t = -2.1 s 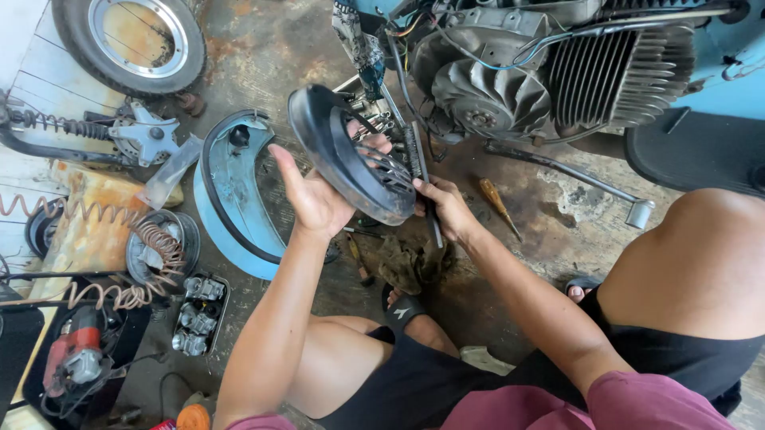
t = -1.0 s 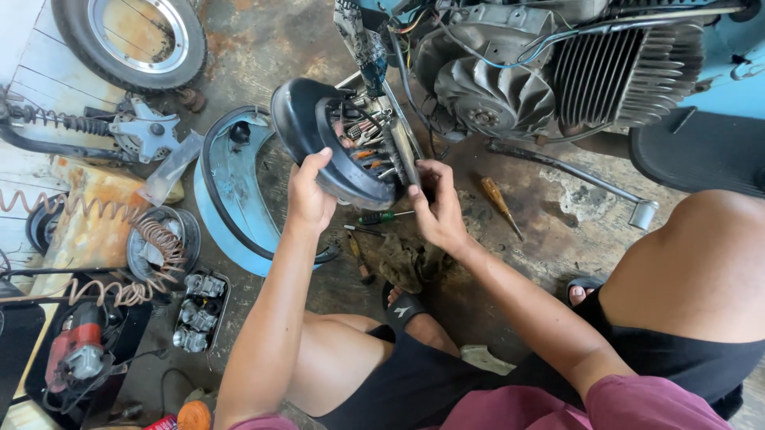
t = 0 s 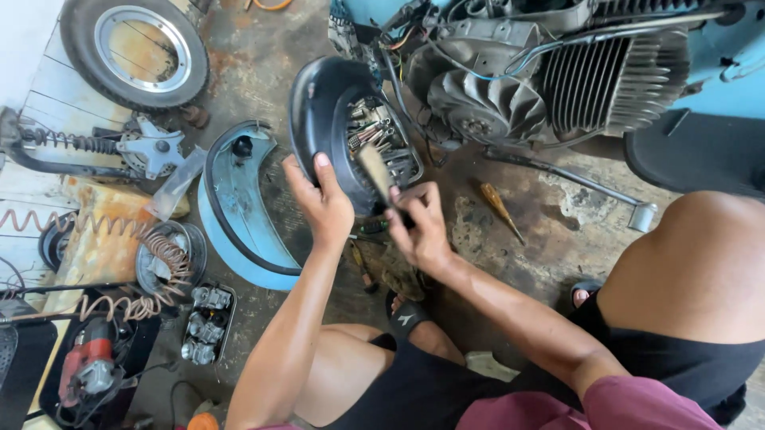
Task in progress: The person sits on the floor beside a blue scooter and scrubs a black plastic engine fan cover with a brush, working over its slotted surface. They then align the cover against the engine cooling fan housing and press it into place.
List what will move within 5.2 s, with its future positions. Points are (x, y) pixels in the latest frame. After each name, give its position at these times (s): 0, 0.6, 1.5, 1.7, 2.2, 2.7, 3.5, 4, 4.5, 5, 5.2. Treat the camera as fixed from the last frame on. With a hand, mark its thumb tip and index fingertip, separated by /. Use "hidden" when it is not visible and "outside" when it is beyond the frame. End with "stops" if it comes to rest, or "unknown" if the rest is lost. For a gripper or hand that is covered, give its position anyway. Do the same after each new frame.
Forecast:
black slotted fan cover: (338, 134) (335, 140) (334, 137) (336, 141) (334, 140) (338, 144) (342, 149) (355, 159) (350, 177) (357, 187) (360, 187)
wooden scrub brush: (385, 185) (392, 174) (394, 179) (373, 183) (374, 181) (369, 193) (409, 159) (406, 154) (395, 159) (400, 156) (408, 156)
left hand: (329, 155)/(327, 157) (317, 159)/(314, 162) (293, 159)/(299, 156) (308, 170)/(322, 165) (312, 166)/(311, 160) (307, 168)/(312, 164) (298, 161)/(314, 172) (316, 167)/(330, 179) (334, 169)/(327, 176) (330, 166)/(326, 179) (337, 164)/(332, 176)
right hand: (386, 211)/(390, 204) (397, 199)/(398, 188) (398, 207)/(400, 195) (379, 215)/(380, 197) (381, 214)/(379, 198) (373, 224)/(372, 213) (410, 182)/(414, 161) (411, 181)/(412, 161) (404, 185)/(408, 162) (411, 184)/(411, 153) (421, 186)/(419, 155)

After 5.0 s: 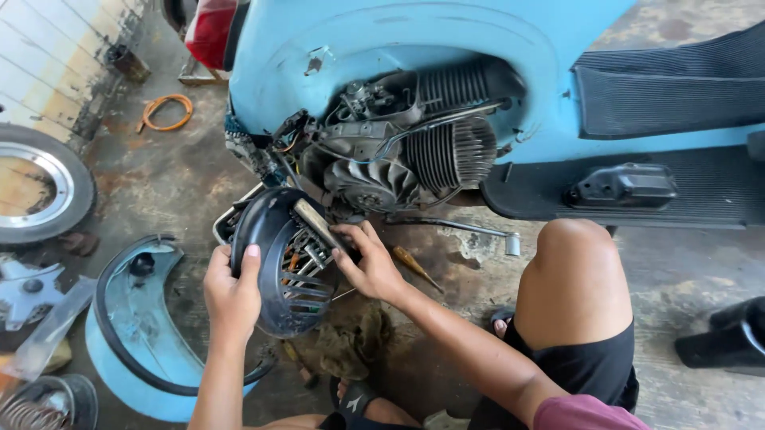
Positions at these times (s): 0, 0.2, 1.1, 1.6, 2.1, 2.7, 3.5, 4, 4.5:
black slotted fan cover: (285, 263) (288, 261) (287, 250) (279, 265) (282, 271) (287, 270) (291, 269) (292, 270) (291, 246)
wooden scrub brush: (322, 231) (329, 230) (349, 189) (367, 176) (362, 178) (361, 177) (362, 174) stops
left hand: (257, 246)/(254, 259) (264, 242)/(260, 255) (250, 232)/(250, 228) (238, 237)/(240, 236) (246, 242)/(247, 240) (248, 242)/(249, 241) (250, 244)/(253, 240) (252, 245)/(254, 238) (252, 228)/(248, 233)
right hand: (334, 253)/(331, 227) (343, 254)/(338, 228) (376, 207)/(368, 188) (393, 199)/(386, 183) (389, 200)/(382, 181) (389, 198)/(382, 180) (389, 197)/(382, 178) (388, 197)/(381, 179) (384, 196)/(373, 171)

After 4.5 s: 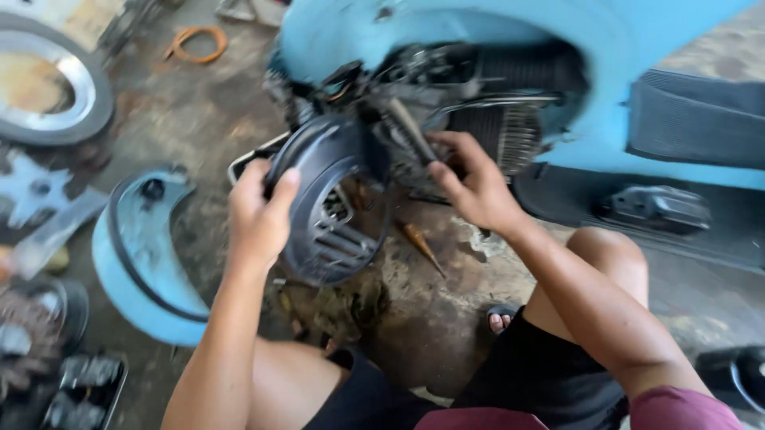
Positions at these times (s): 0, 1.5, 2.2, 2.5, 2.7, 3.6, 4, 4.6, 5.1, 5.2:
black slotted fan cover: (329, 199) (323, 176) (320, 176) (321, 177) (319, 177) (317, 176) (305, 177) (307, 180) (313, 188) (318, 192)
wooden scrub brush: (416, 137) (371, 160) (357, 179) (355, 181) (354, 181) (367, 154) (377, 138) (396, 136) stops
left hand: (296, 172)/(288, 178) (296, 175)/(293, 182) (292, 178)/(290, 184) (293, 174)/(290, 177) (291, 175)/(289, 181) (297, 183)/(293, 185) (251, 185)/(250, 183) (250, 184)/(247, 186) (271, 183)/(267, 183) (271, 184)/(263, 185)
right hand: (434, 169)/(428, 141) (375, 190)/(373, 178) (367, 206)/(364, 192) (366, 211)/(363, 201) (361, 214)/(359, 206) (376, 185)/(372, 173) (388, 167)/(386, 144) (407, 161)/(404, 127) stops

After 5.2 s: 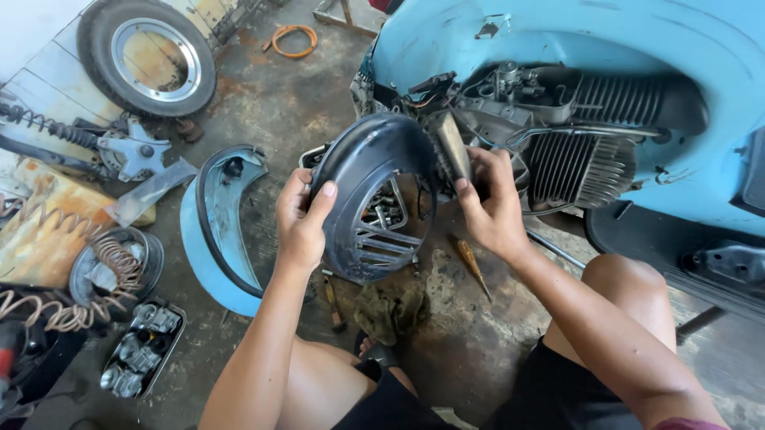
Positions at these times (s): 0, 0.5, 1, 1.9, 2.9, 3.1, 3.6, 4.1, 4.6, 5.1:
black slotted fan cover: (374, 197) (380, 201) (380, 206) (381, 204) (381, 202) (386, 204) (383, 204) (384, 209) (377, 194) (369, 183)
wooden scrub brush: (457, 153) (451, 165) (449, 166) (460, 160) (451, 164) (448, 167) (451, 165) (427, 186) (412, 185) (399, 206)
left hand: (333, 184)/(325, 183) (331, 184)/(327, 183) (330, 191)/(330, 187) (329, 187)/(329, 187) (344, 189)/(342, 189) (364, 192)/(362, 191) (356, 185)/(354, 188) (351, 183)/(361, 191) (339, 172)/(353, 181) (334, 169)/(348, 176)
right hand: (461, 181)/(467, 149) (455, 183)/(459, 149) (454, 185)/(458, 151) (468, 172)/(462, 142) (459, 173)/(457, 151) (457, 171)/(453, 152) (463, 169)/(459, 151) (447, 180)/(435, 166) (431, 189)/(422, 171) (414, 217)/(407, 192)

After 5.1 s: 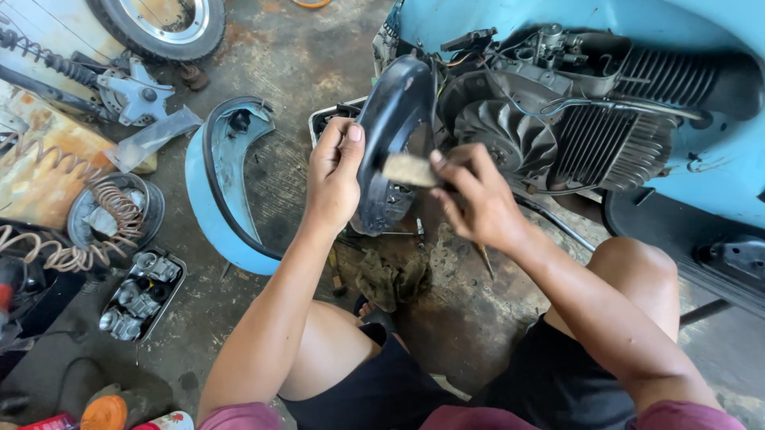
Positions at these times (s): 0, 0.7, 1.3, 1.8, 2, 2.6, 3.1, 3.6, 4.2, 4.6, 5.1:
black slotted fan cover: (392, 146) (368, 163) (382, 171) (399, 188) (399, 187) (365, 153) (377, 146) (358, 161) (338, 158) (335, 147) (330, 148)
wooden scrub brush: (421, 173) (440, 157) (436, 174) (428, 173) (426, 172) (423, 172) (423, 174) (412, 184) (407, 197) (405, 183) (399, 179)
left hand: (356, 127)/(370, 135) (352, 128)/(348, 141) (346, 123)/(351, 134) (353, 138)/(373, 148) (357, 137)/(380, 142) (319, 118)/(365, 128) (323, 105)/(384, 115) (307, 112)/(354, 129) (283, 112)/(324, 126) (290, 121)/(328, 117) (288, 131)/(323, 121)
right hand: (435, 186)/(431, 159) (453, 176)/(446, 155) (443, 174)/(427, 172) (439, 175)/(426, 173) (436, 178)/(425, 176) (430, 195)/(429, 164) (427, 199)/(431, 165) (415, 207)/(419, 174) (414, 217)/(408, 185) (406, 207)/(403, 191) (396, 206)/(398, 182)

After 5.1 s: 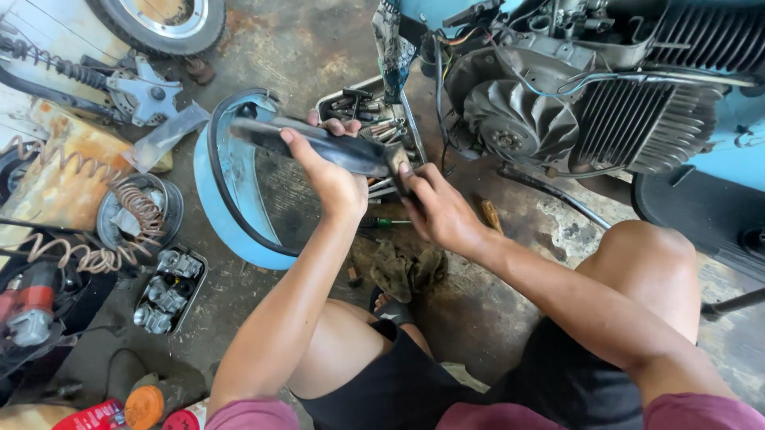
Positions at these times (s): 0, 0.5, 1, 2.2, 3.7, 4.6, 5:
wooden scrub brush: (402, 171) (404, 179) (400, 187) (406, 185) (428, 166) (415, 176) (428, 157)
left hand: (279, 135)/(315, 118) (280, 127)/(323, 111) (282, 122)/(326, 111) (269, 123)/(319, 115) (228, 123)/(295, 106) (230, 128)/(307, 105) (233, 129)/(314, 98)
right hand: (401, 199)/(400, 174) (411, 196)/(402, 185) (418, 206)/(399, 193) (424, 206)/(403, 192) (436, 183)/(433, 149) (424, 168)/(409, 181) (428, 181)/(433, 143)

